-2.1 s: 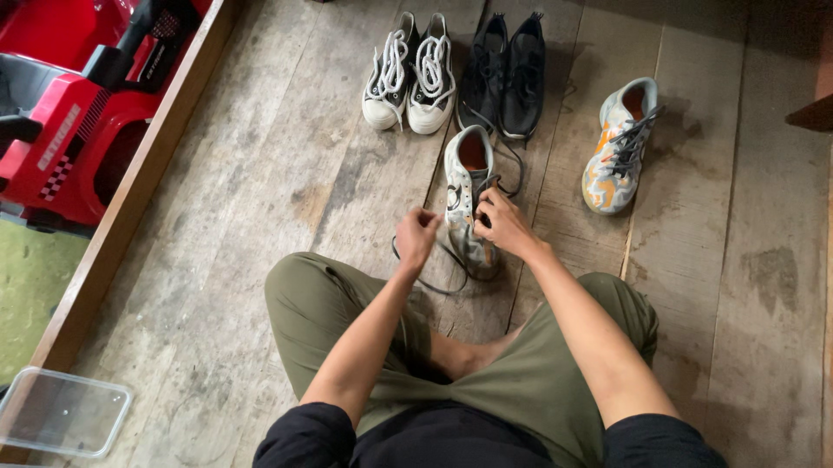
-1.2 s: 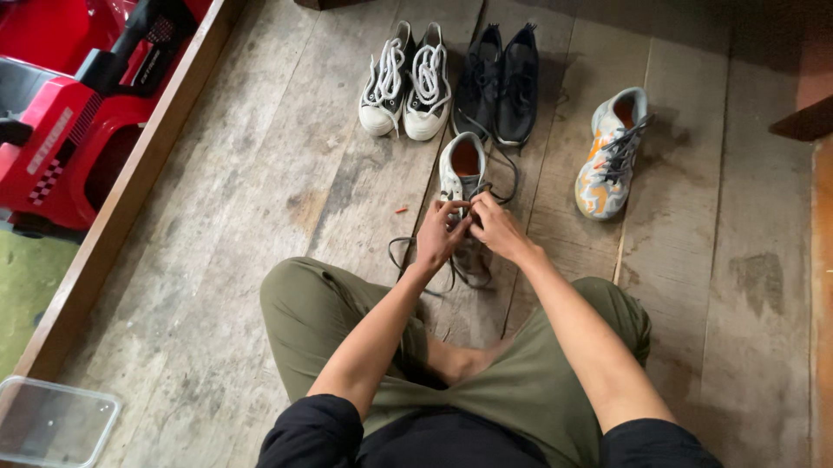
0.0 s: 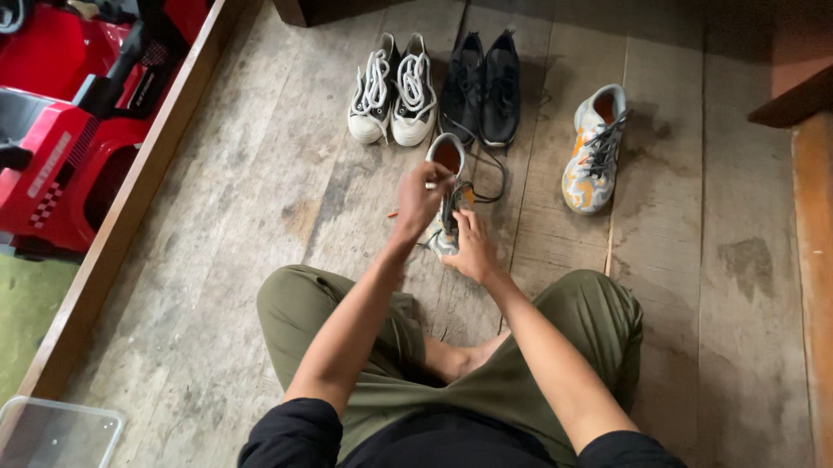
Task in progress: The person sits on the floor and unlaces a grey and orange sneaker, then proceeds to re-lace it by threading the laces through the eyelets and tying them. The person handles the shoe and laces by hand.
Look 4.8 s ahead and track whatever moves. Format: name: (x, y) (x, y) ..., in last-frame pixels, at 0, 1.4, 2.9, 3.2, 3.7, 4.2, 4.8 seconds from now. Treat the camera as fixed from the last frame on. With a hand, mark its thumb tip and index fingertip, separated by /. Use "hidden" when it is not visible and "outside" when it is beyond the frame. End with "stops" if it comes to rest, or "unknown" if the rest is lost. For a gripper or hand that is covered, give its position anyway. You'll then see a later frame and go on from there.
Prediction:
grey and orange sneaker: (446, 200) (430, 212) (437, 198) (433, 197) (423, 194) (432, 191) (436, 192)
dark grey shoelace: (450, 208) (442, 181) (455, 192) (453, 185) (455, 210) (455, 206) (439, 197)
left hand: (453, 181)/(447, 175) (447, 117)/(443, 118) (433, 226)/(439, 217) (431, 228)/(442, 216) (442, 234)/(445, 224) (434, 216)/(429, 214) (429, 185)/(425, 186)
right hand: (442, 258)/(457, 210) (431, 243)/(442, 216) (468, 99)/(464, 133) (482, 62)/(468, 103) (446, 159)/(456, 144) (451, 234)/(460, 229) (435, 247)/(441, 212)

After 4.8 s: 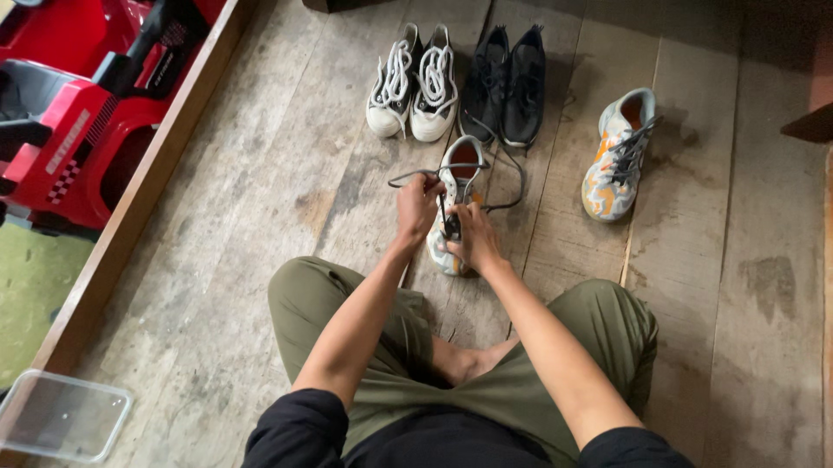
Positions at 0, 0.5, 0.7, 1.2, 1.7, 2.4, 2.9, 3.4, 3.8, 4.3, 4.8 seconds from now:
dark grey shoelace: (449, 195) (448, 184) (454, 189) (459, 171) (470, 198) (457, 193) (481, 184) (484, 198) (488, 193) (490, 194) (497, 182)
left hand: (440, 183)/(435, 183) (434, 166)/(437, 166) (427, 142)/(444, 144) (434, 102)/(450, 93) (462, 189)/(473, 183) (466, 147)/(479, 135) (487, 177)/(499, 155) (492, 154)/(494, 145) (494, 160)/(498, 145) (494, 163)/(495, 154) (497, 173)/(516, 170)
right hand: (443, 246)/(450, 211) (476, 212)/(484, 205) (480, 203)/(492, 200) (511, 153)/(500, 160) (464, 206)/(469, 182) (464, 239)/(466, 224) (500, 160)/(505, 150) (494, 165)/(493, 156) (503, 152)/(504, 137) (500, 156)/(499, 138) (505, 125)/(503, 118)

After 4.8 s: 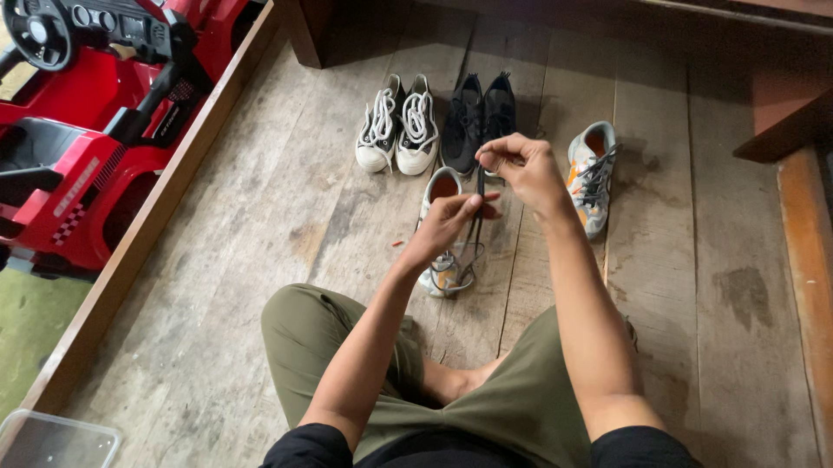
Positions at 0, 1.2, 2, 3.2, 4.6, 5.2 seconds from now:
dark grey shoelace: (479, 208) (446, 212) (457, 202) (458, 194) (448, 193) (449, 222)
left hand: (479, 200)/(496, 197) (450, 149)/(461, 165) (460, 139)/(473, 155) (454, 243)/(459, 235) (449, 218)/(456, 228) (451, 209)/(456, 216)
right hand: (483, 157)/(481, 152) (437, 206)/(437, 209) (463, 171)/(456, 186) (466, 130)/(459, 146) (463, 128)/(457, 136) (445, 257)/(458, 252)

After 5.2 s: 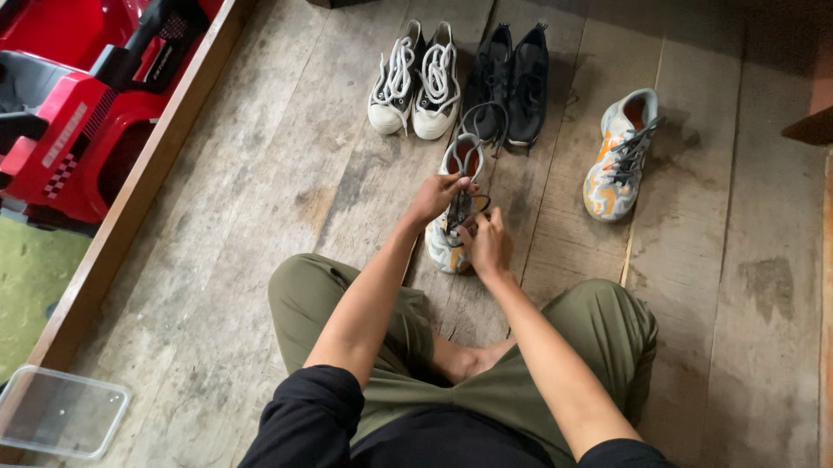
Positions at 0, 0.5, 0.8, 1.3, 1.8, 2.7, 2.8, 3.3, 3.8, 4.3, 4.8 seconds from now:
left hand: (467, 179)/(471, 186) (463, 176)/(467, 189) (463, 176)/(467, 190) (470, 186)/(475, 193) (467, 175)/(468, 184) (482, 170)/(483, 179) (480, 170)/(481, 179) (473, 163)/(477, 174) (468, 175)/(472, 191) (462, 174)/(461, 186) (462, 161)/(460, 174)
right hand: (457, 231)/(471, 225) (474, 226)/(477, 222) (471, 221)/(480, 222) (492, 212)/(501, 215) (450, 247)/(458, 242) (457, 255)/(475, 228) (467, 245)/(482, 224) (467, 220)/(474, 213) (488, 222)/(481, 208) (472, 215)/(469, 212) (469, 202)/(476, 190)

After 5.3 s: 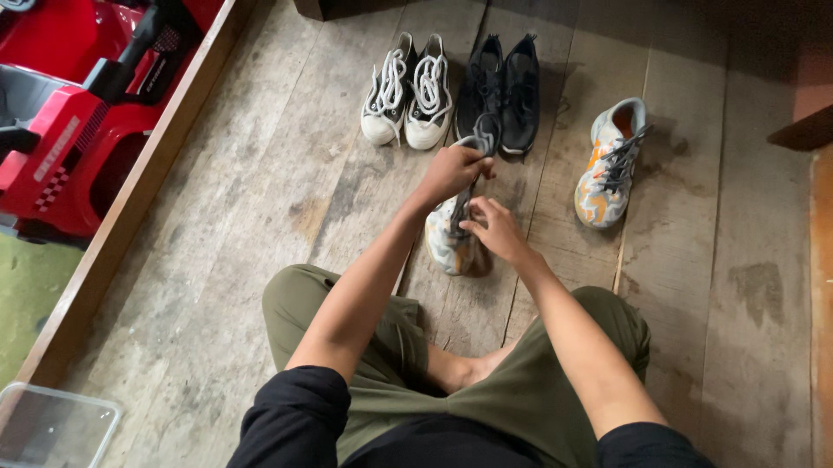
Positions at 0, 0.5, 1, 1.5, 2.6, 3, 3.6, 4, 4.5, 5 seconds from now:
dark grey shoelace: (465, 192) (460, 193) (458, 190) (466, 194) (452, 198) (457, 177) (467, 183) (463, 189) (464, 189) (481, 171)
left hand: (490, 164)/(486, 173) (482, 160)/(480, 169) (466, 152)/(467, 164) (471, 155)/(471, 167) (453, 171)/(452, 179) (485, 142)/(486, 156) (482, 148)/(484, 158) (469, 211)/(457, 188) (464, 227)/(455, 213) (447, 162)/(456, 162)
right hand: (459, 224)/(469, 206) (467, 210)/(465, 201) (465, 214)/(470, 212) (481, 215)/(475, 215) (469, 201)/(464, 194) (455, 234)/(465, 211) (457, 214)/(463, 214) (464, 202)/(472, 201) (466, 194)/(465, 197) (520, 166)/(521, 148)

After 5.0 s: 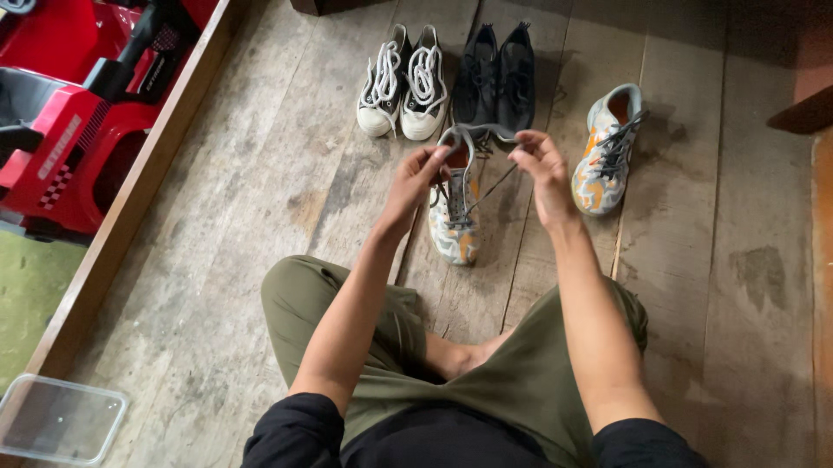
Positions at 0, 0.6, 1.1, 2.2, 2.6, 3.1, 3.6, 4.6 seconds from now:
dark grey shoelace: (476, 162) (484, 174) (500, 182) (435, 233) (433, 247) (446, 259) stops
left hand: (442, 153)/(451, 153) (475, 159)/(481, 128) (487, 209)/(494, 201) (418, 198)/(426, 194) (433, 211)/(432, 207) (441, 212)/(436, 212) (447, 213)/(442, 217) (443, 216)/(443, 216)
right hand: (514, 157)/(516, 139) (502, 173)/(498, 155) (512, 170)/(511, 154) (450, 246)/(440, 240) (454, 211)/(460, 214) (453, 217)/(456, 211) (454, 214)/(459, 216) (453, 215)/(455, 210)

